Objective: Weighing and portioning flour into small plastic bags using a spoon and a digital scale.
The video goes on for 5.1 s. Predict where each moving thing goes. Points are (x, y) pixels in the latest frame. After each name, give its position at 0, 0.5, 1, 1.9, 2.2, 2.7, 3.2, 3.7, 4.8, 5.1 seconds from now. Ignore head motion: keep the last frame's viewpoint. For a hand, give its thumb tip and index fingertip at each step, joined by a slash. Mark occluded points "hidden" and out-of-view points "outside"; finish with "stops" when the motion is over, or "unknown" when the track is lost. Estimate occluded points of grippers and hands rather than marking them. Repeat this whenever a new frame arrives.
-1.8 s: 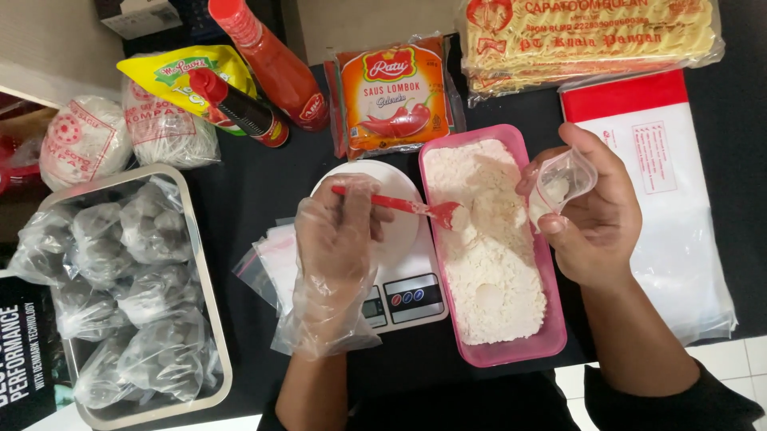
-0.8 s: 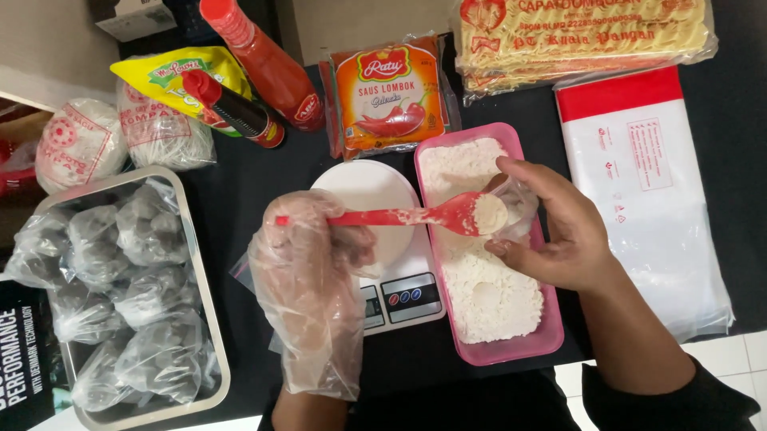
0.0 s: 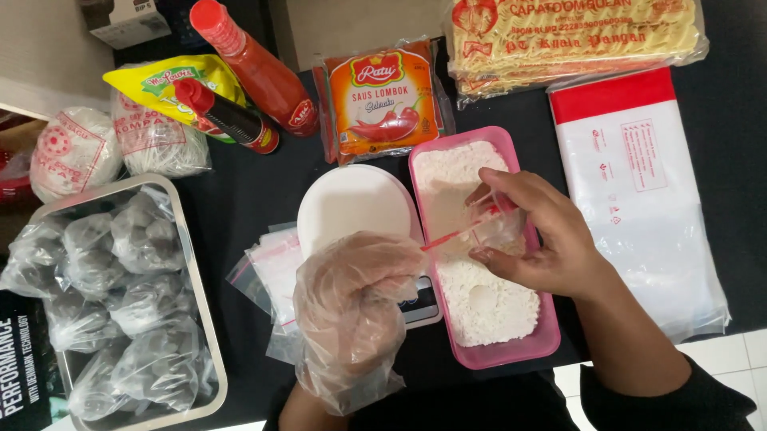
red plastic spoon: (428, 245) (411, 252) (406, 218) (371, 213) (373, 225) (435, 254) (439, 261) (406, 263) (393, 215) (387, 212)
small clear zip bag with flour: (499, 226) (495, 223) (526, 193) (513, 210) (500, 218) (498, 231) (499, 236) (506, 214) (501, 211) (510, 213)
left hand: (390, 267)/(417, 257) (356, 277)/(381, 264) (391, 213)/(400, 208) (305, 199)/(329, 202) (289, 224)/(320, 224) (398, 294)/(390, 270) (399, 305)/(398, 284) (337, 310)/(365, 297) (351, 197)/(372, 205) (338, 192)/(363, 201)
right hand: (472, 254)/(487, 174) (466, 250)/(485, 174) (505, 226)/(527, 128) (489, 242)/(504, 166) (472, 250)/(484, 173) (465, 256)/(484, 181) (464, 262)/(478, 186) (485, 237)/(494, 160) (486, 256)/(497, 160) (477, 255)/(503, 156)

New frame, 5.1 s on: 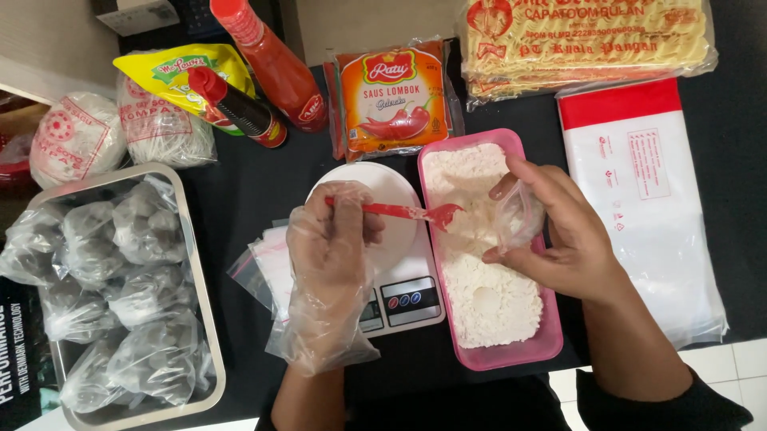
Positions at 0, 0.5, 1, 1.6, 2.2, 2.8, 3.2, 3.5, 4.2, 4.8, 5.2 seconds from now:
red plastic spoon: (395, 211) (397, 210) (393, 207) (378, 211) (427, 247) (409, 249) (416, 221) (407, 214) (407, 216) (419, 219) (406, 215)
small clear zip bag with flour: (519, 215) (540, 222) (589, 195) (509, 211) (505, 223) (515, 207) (532, 200) (533, 199) (526, 201) stops
left hand: (347, 189)/(371, 199) (347, 186)/(371, 196) (344, 181)/(367, 193) (298, 200)/(320, 204) (386, 280)/(376, 262) (342, 291)/(364, 269) (388, 209)/(398, 211) (369, 190)/(388, 202) (348, 188)/(376, 198) (380, 193)/(398, 202) (352, 186)/(375, 197)
right hand: (484, 257)/(515, 159) (512, 257)/(537, 164) (599, 226)/(591, 124) (481, 240)/(494, 162) (473, 257)/(489, 165) (492, 230)/(515, 148) (506, 224)/(540, 138) (507, 227)/(544, 138) (500, 227)/(528, 147) (500, 230)/(525, 152) (500, 229)/(525, 153)

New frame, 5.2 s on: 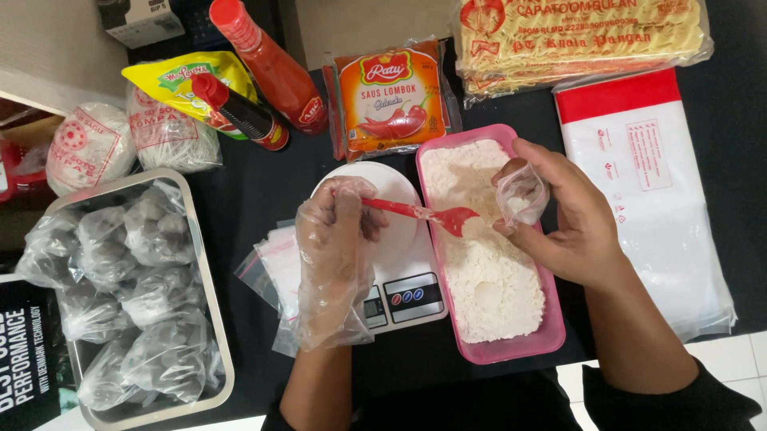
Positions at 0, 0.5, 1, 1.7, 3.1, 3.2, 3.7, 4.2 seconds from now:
red plastic spoon: (404, 210) (390, 206) (381, 207) (423, 235) (408, 206) (408, 206) (407, 206) (374, 203)
small clear zip bag with flour: (521, 196) (516, 199) (502, 205) (494, 213) (521, 189) (523, 188) (522, 189) (506, 200)
left hand: (351, 183)/(373, 193) (328, 186)/(354, 193) (299, 199)/(323, 202) (382, 250)/(398, 250) (370, 185)/(389, 192) (363, 186)/(387, 192) (358, 184)/(381, 194) (308, 186)/(336, 192)
right hand: (497, 220)/(518, 144) (491, 230)/(512, 147) (480, 234)/(489, 159) (473, 239)/(478, 163) (498, 213)/(523, 139) (500, 213)/(526, 138) (500, 213)/(523, 139) (485, 227)/(499, 154)

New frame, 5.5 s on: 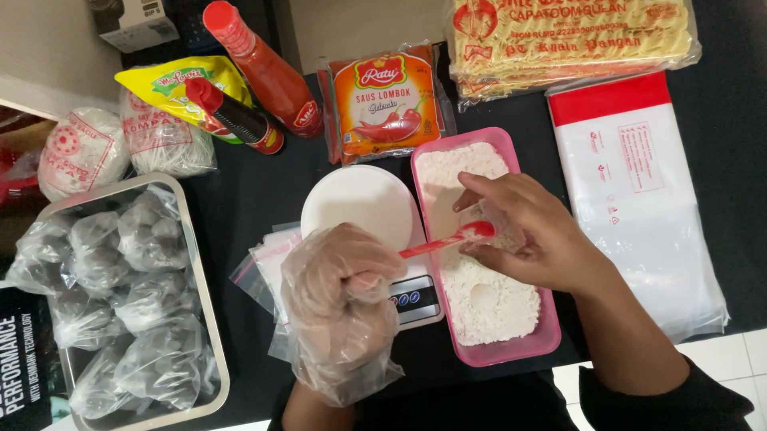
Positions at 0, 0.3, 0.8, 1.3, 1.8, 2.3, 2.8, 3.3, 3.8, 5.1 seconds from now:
red plastic spoon: (415, 251) (429, 248) (377, 216) (421, 210) (401, 201) (390, 202) (374, 197) (391, 211) (431, 243) (446, 260)
small clear zip bag with flour: (496, 230) (494, 232) (503, 201) (518, 189) (515, 196) (508, 199) (501, 203) (493, 213) (490, 216) (522, 190)
left hand: (364, 263)/(393, 268) (397, 270)/(411, 257) (284, 254)/(317, 237) (402, 198)/(412, 199) (357, 182)/(377, 189) (345, 184)/(366, 189) (319, 179)/(347, 183) (318, 201)/(346, 205) (390, 254)/(421, 252) (415, 256)/(440, 257)
right hand: (464, 251)/(464, 179) (464, 254)/(461, 180) (479, 229)/(491, 148) (489, 220)/(520, 124) (486, 227)/(513, 146) (485, 224)/(494, 154) (483, 231)/(486, 157) (477, 239)/(473, 166) (471, 242)/(469, 167) (501, 212)/(517, 140)

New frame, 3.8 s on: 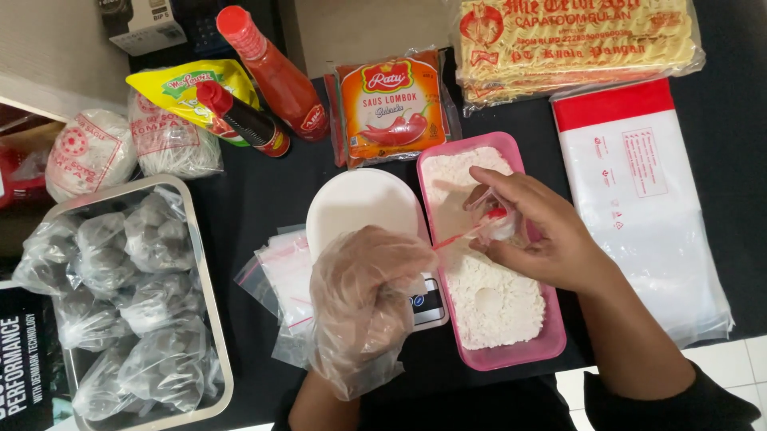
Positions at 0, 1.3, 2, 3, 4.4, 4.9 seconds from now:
red plastic spoon: (437, 245) (452, 262) (430, 205) (460, 243) (394, 209) (394, 207)
small clear zip bag with flour: (495, 219) (527, 193) (530, 193) (526, 194) stops
left hand: (396, 256)/(428, 254) (421, 258)/(446, 259) (385, 233)/(402, 218) (432, 248)/(445, 251) (345, 184)/(368, 192) (344, 186)/(367, 191)
right hand: (475, 245)/(475, 170) (505, 215)/(522, 143) (506, 215)/(522, 145) (504, 217)/(518, 147) (499, 220)/(511, 148) (499, 222)/(510, 149)

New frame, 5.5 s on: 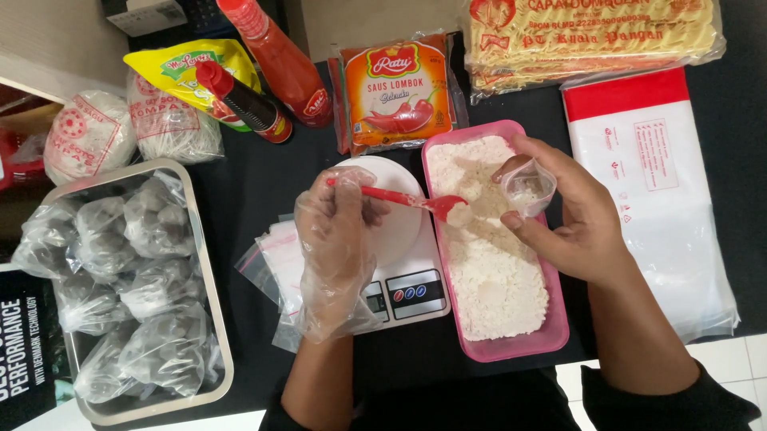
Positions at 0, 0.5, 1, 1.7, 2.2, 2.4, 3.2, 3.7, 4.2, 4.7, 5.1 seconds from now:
red plastic spoon: (398, 196) (385, 197) (402, 200) (433, 220) (401, 197) (421, 204) (405, 196) (405, 195) (378, 184) (429, 209) (444, 225)
small clear zip bag with flour: (526, 189) (517, 191) (503, 203) (503, 202) (600, 170) (630, 162) (560, 177) (559, 177) (519, 191) (509, 201) (509, 203)
left hand: (347, 171)/(370, 180) (320, 175)/(348, 181) (320, 191)/(353, 191) (372, 237)/(399, 235) (357, 195)/(377, 195) (394, 189)/(411, 192) (357, 176)/(381, 184) (355, 174)/(379, 179) (302, 184)/(328, 184) (369, 214)/(388, 223) (391, 236)/(418, 236)
right hand: (504, 214)/(517, 140) (497, 216)/(506, 145) (485, 231)/(485, 158) (486, 228)/(489, 153) (586, 187)/(625, 106) (645, 177)/(669, 88) (526, 200)/(565, 122) (526, 200)/(565, 122) (493, 212)/(518, 139) (481, 223)/(497, 149) (485, 223)/(497, 152)

